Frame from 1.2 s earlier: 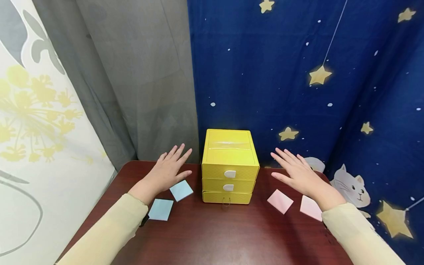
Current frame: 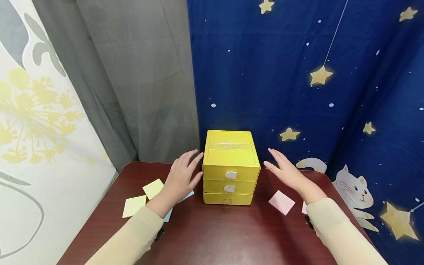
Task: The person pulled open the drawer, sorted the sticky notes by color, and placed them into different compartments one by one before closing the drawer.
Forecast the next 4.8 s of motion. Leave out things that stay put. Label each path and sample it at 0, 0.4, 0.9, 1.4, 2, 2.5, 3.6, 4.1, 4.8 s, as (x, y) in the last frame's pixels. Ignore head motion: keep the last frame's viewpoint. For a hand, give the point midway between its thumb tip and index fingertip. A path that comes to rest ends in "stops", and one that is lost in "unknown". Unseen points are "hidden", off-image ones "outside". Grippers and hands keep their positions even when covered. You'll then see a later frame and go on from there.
yellow drawer with white handle: (231, 173) (231, 173) (231, 173) (231, 173) (231, 173) (231, 173) (231, 178) (232, 179) (231, 182)
left hand: (198, 163) (213, 172) (226, 181) (229, 180) (230, 178) (230, 176) (232, 185) (232, 187) (232, 190)
right hand: (263, 156) (256, 149) (249, 146) stops

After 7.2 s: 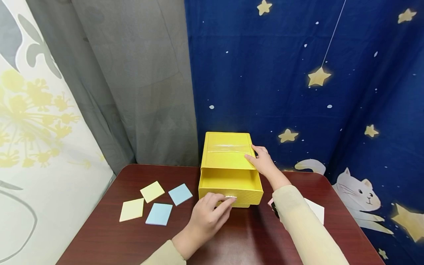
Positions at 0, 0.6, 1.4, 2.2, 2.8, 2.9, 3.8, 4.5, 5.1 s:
blue sticky note pad: (159, 214) (159, 214) (159, 214) (166, 208) (168, 208) (169, 207) (172, 199) (179, 194) (182, 185)
left hand: (228, 203) (186, 187) (164, 193) (160, 207) (160, 203) (161, 202) (164, 198) (168, 195) (169, 191)

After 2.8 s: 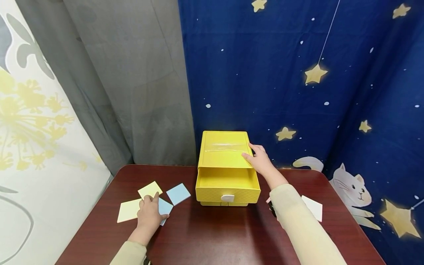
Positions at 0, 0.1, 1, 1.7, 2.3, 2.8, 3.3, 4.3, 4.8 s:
blue sticky note pad: (164, 209) (164, 208) (168, 200) (175, 195) (176, 185) (180, 179) hidden (231, 178) (232, 180)
left hand: (158, 204) (159, 203) (161, 200) (166, 196) (166, 191) (169, 186) (180, 182) (209, 185) (216, 186)

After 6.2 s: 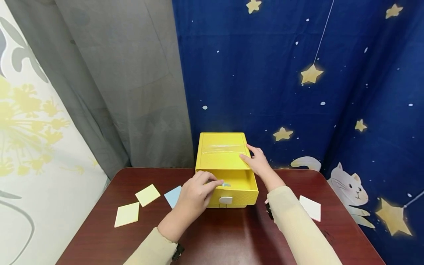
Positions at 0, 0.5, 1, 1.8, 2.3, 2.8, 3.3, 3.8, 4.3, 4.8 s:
left hand: (216, 184) (216, 182) (216, 180) (219, 180) (217, 178) (223, 180) (226, 182) (222, 178) (204, 173) (177, 176)

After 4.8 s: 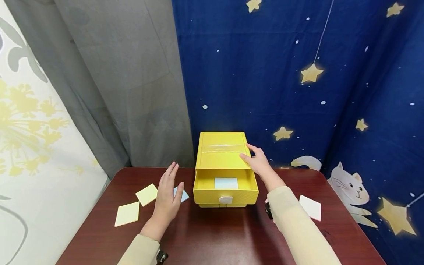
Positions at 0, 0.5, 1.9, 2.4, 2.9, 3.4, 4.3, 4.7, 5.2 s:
left hand: (177, 175) (175, 188) (170, 195) (171, 199) (172, 193) (168, 192) (171, 195) (169, 192) (168, 191)

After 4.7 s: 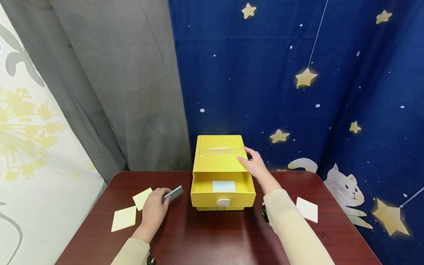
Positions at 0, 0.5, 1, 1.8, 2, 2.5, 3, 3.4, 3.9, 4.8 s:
blue sticky note pad: (174, 194) (174, 191) (174, 187) (175, 179) (177, 177) (183, 175) (194, 177) (202, 180) (205, 182) (211, 181)
left hand: (167, 195) (166, 194) (165, 191) (163, 186) (164, 184) (170, 183) (181, 185) (191, 188) (193, 189) (199, 184)

